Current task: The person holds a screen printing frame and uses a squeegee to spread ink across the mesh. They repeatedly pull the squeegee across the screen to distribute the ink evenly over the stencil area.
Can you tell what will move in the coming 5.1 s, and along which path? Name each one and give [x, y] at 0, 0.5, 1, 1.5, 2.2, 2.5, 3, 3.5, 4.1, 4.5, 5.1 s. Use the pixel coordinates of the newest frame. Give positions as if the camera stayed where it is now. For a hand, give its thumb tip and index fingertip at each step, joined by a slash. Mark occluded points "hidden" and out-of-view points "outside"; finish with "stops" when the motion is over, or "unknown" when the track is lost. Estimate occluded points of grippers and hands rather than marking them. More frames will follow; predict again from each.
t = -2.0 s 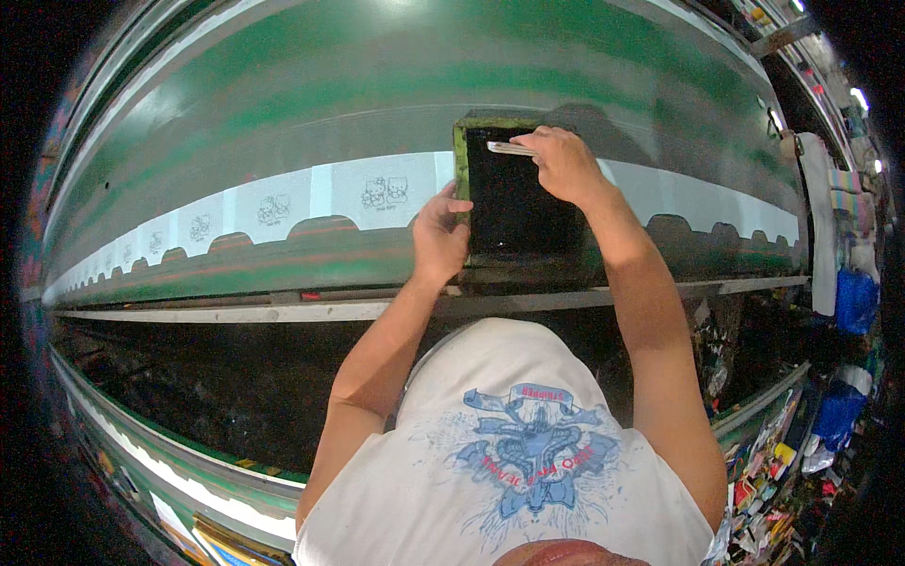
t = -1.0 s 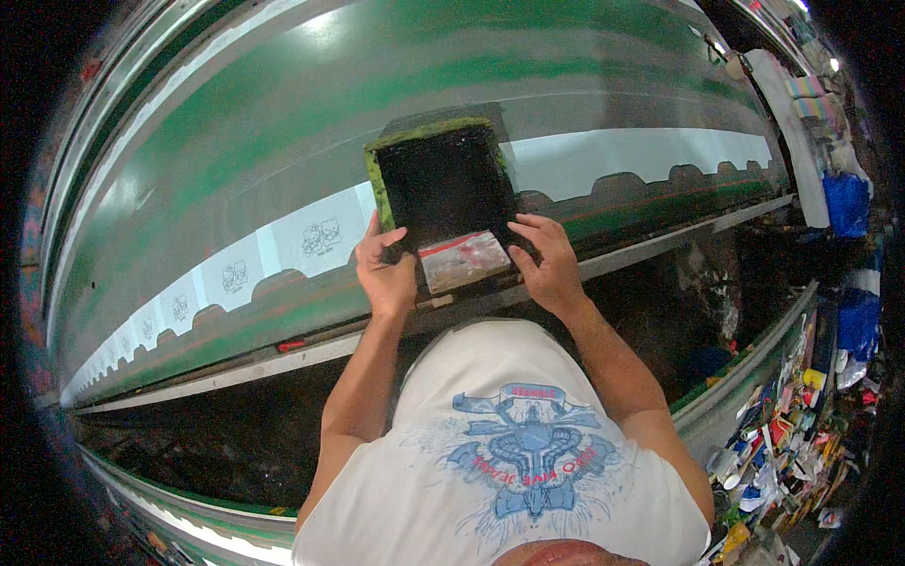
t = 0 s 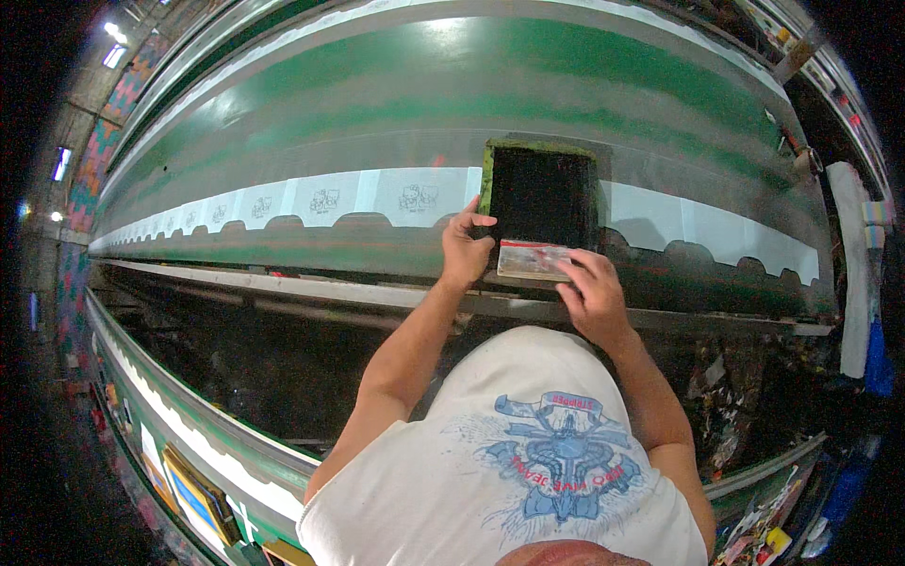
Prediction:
green-edged screen printing frame: [543, 212] [541, 207] [544, 210] [541, 217] [610, 214] [637, 224] [640, 227] [641, 232] [641, 233] [646, 227] [713, 242]
squeegee with red stripe: [536, 262] [544, 231] [541, 182] [530, 260] [610, 273] [644, 275] [645, 268] [644, 185] [642, 273] [644, 277] [722, 286]
left hand: [489, 242]/[491, 225] [491, 241]/[496, 232] [495, 246]/[498, 240] [494, 246]/[494, 241] [562, 247]/[567, 244] [589, 254]/[594, 250] [595, 255]/[598, 250] [596, 258]/[602, 252] [602, 258]/[604, 256] [601, 255]/[605, 252] [678, 266]/[685, 264]
right hand: [561, 287]/[562, 262] [562, 233]/[548, 221] [563, 195]/[538, 175] [545, 279]/[528, 255] [650, 281]/[655, 264] [663, 292]/[666, 272] [659, 276]/[649, 262] [660, 195]/[643, 178] [653, 290]/[641, 267] [679, 285]/[686, 265] [734, 304]/[739, 286]

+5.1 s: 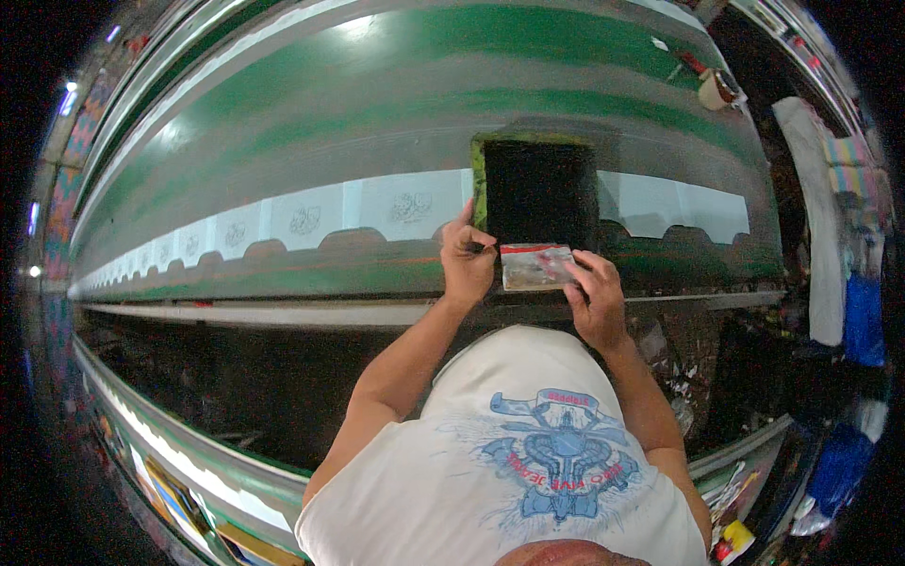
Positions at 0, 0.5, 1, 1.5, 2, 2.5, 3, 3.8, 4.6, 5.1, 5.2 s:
green-edged screen printing frame: [534, 211] [541, 206] [544, 209] [540, 213] [607, 208] [636, 215] [639, 208] [642, 220] [700, 217] [711, 221] [711, 221]
squeegee with red stripe: [539, 266] [545, 247] [543, 182] [544, 267] [614, 267] [651, 263] [649, 212] [649, 263] [704, 267] [725, 264] [725, 263]
left hand: [487, 247]/[487, 245] [496, 247]/[496, 242] [503, 253]/[504, 248] [500, 251]/[499, 247] [560, 246]/[567, 243] [594, 245]/[598, 242] [597, 238]/[600, 225] [604, 246]/[606, 226] [666, 248]/[679, 234] [679, 250]/[687, 238] [679, 250]/[686, 238]
right hand: [565, 287]/[567, 262] [568, 251]/[551, 236] [568, 192]/[542, 174] [559, 286]/[543, 260] [650, 276]/[655, 257] [655, 287]/[657, 262] [663, 216]/[656, 210] [662, 277]/[646, 259] [727, 278]/[731, 261] [732, 279]/[730, 262] [734, 271]/[729, 256]

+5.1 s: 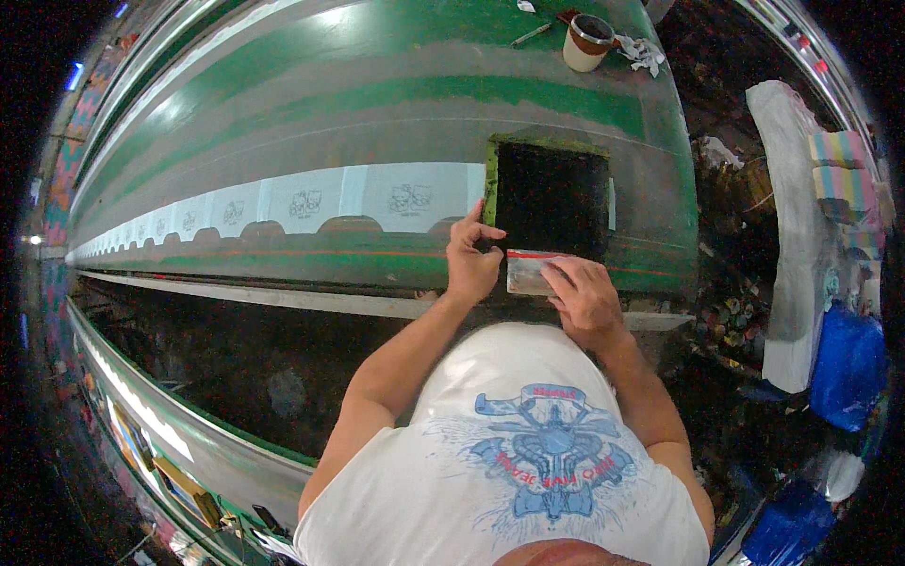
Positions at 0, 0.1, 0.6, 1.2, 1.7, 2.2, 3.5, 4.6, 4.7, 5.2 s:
green-edged screen printing frame: [549, 215] [549, 215] [547, 211] [544, 215] [565, 208] [505, 195] [173, 301] [157, 402] [165, 421] [180, 433]
squeegee with red stripe: [542, 273] [543, 271] [552, 157] [539, 261] [559, 279] [515, 271] [199, 315] [156, 383] [161, 400] [174, 410]
left hand: [494, 250]/[500, 236] [493, 250]/[499, 236] [489, 253]/[494, 246] [488, 253]/[491, 249] [507, 252]/[505, 253] [442, 260]/[424, 259] [188, 348]/[183, 349] [172, 407]/[170, 413] [178, 420]/[175, 426] [188, 426]/[184, 427]
right hand: [555, 295]/[548, 270] [561, 284]/[550, 263] [573, 171]/[559, 153] [558, 277]/[542, 256] [621, 265]/[633, 242] [596, 270]/[613, 237] [186, 248]/[192, 255] [137, 363]/[143, 365] [144, 385]/[148, 389] [161, 406]/[168, 409]

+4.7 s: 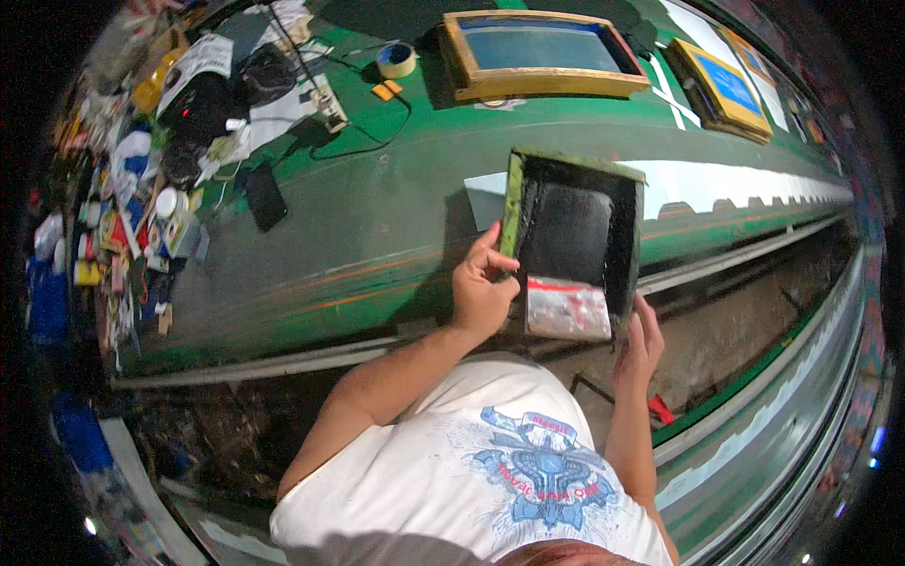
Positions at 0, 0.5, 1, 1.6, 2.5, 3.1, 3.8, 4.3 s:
green-edged screen printing frame: [570, 246] [549, 208] [543, 210] stops
squeegee with red stripe: [567, 308] [561, 263] [561, 261] [555, 238] [576, 159] [510, 167] [531, 173] [554, 256]
left hand: [511, 281]/[512, 271] [508, 253]/[512, 252] [502, 254]/[504, 252] [504, 255]/[502, 232] [502, 257]/[506, 231] [485, 258]/[494, 233] [494, 249]/[490, 232] [497, 250]/[487, 226]
right hand: [631, 317]/[634, 294] [613, 247]/[608, 230] [588, 283]/[582, 258] [584, 251]/[573, 231] [580, 183]/[584, 168] [543, 178]/[525, 164] [564, 183]/[536, 166] [576, 264]/[553, 247]

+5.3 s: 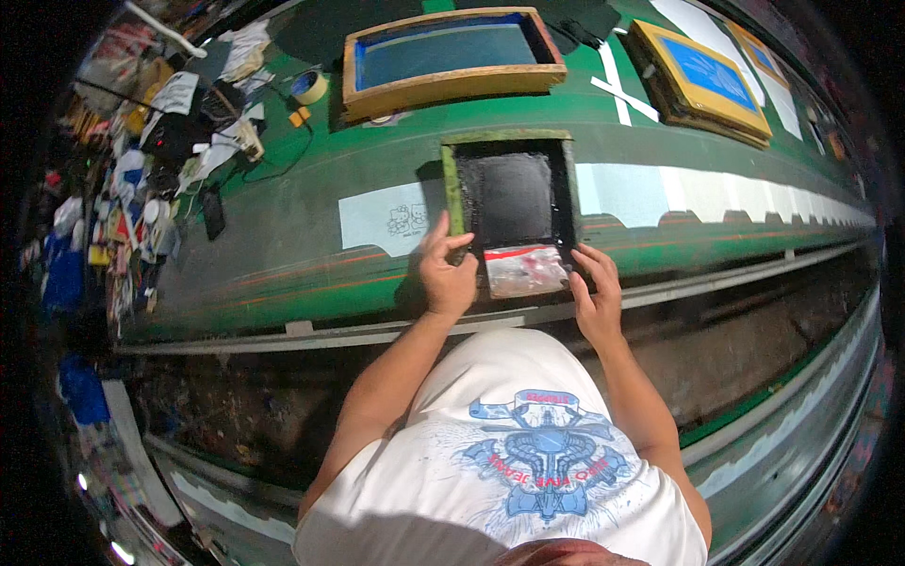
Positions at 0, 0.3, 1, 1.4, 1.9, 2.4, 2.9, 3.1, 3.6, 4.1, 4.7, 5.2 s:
green-edged screen printing frame: [511, 212] [534, 211] [534, 211] [532, 202] [534, 206] [629, 201] [628, 207] [627, 200] [629, 206] [631, 205] [667, 202] [699, 202]
squeegee with red stripe: [526, 272] [544, 266] [527, 173] [528, 231] [540, 263] [640, 255] [650, 255] [648, 246] [626, 169] [645, 254] [673, 255] [720, 246]
left hand: [466, 254]/[469, 239] [486, 253]/[489, 240] [492, 253]/[494, 252] [492, 256]/[493, 254] [484, 253]/[486, 250] [582, 241]/[587, 238] [589, 241]/[593, 239] [592, 238]/[593, 228] [590, 235]/[590, 217] [596, 237]/[596, 217] [630, 239]/[638, 224] [670, 233]/[677, 221]
right hand: [571, 277]/[573, 254] [557, 297]/[550, 271] [557, 181]/[532, 166] [553, 247]/[525, 225] [565, 281]/[555, 261] [660, 271]/[658, 255] [665, 271]/[657, 255] [669, 249]/[659, 239] [651, 180]/[632, 164] [661, 273]/[648, 251] [705, 262]/[706, 244] [737, 263]/[739, 247]

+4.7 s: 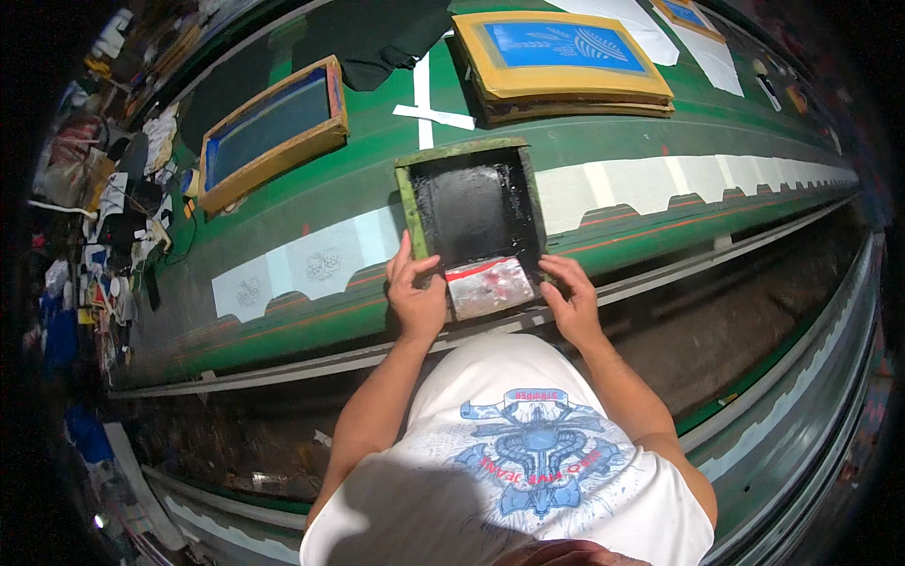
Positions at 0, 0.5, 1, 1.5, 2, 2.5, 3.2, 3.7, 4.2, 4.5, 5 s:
green-edged screen printing frame: [474, 226] [545, 209] [540, 210] [544, 209] [545, 201] [547, 211] [578, 204] [637, 193] stops
squeegee with red stripe: [489, 287] [563, 262] [555, 260] [532, 165] [554, 239] [558, 261] [591, 254] [660, 235] [660, 233] [650, 195] [641, 185]
left hand: [434, 277]/[437, 261] [504, 256]/[509, 241] [504, 254]/[505, 239] [503, 244]/[504, 227] [509, 246]/[507, 231] [515, 249]/[510, 228] [539, 247]/[546, 228] [607, 232]/[612, 214] [605, 231]/[609, 215] [600, 222]/[599, 205] [601, 225]/[599, 209]
right hand: [543, 287]/[543, 264] [600, 278]/[596, 259] [583, 267]/[568, 254] [559, 171]/[538, 164] [582, 252]/[555, 235] [581, 280]/[573, 255] [637, 262]/[636, 241] [675, 259]/[674, 239] [676, 244]/[664, 231] [671, 194]/[659, 189] [659, 194]/[642, 180]

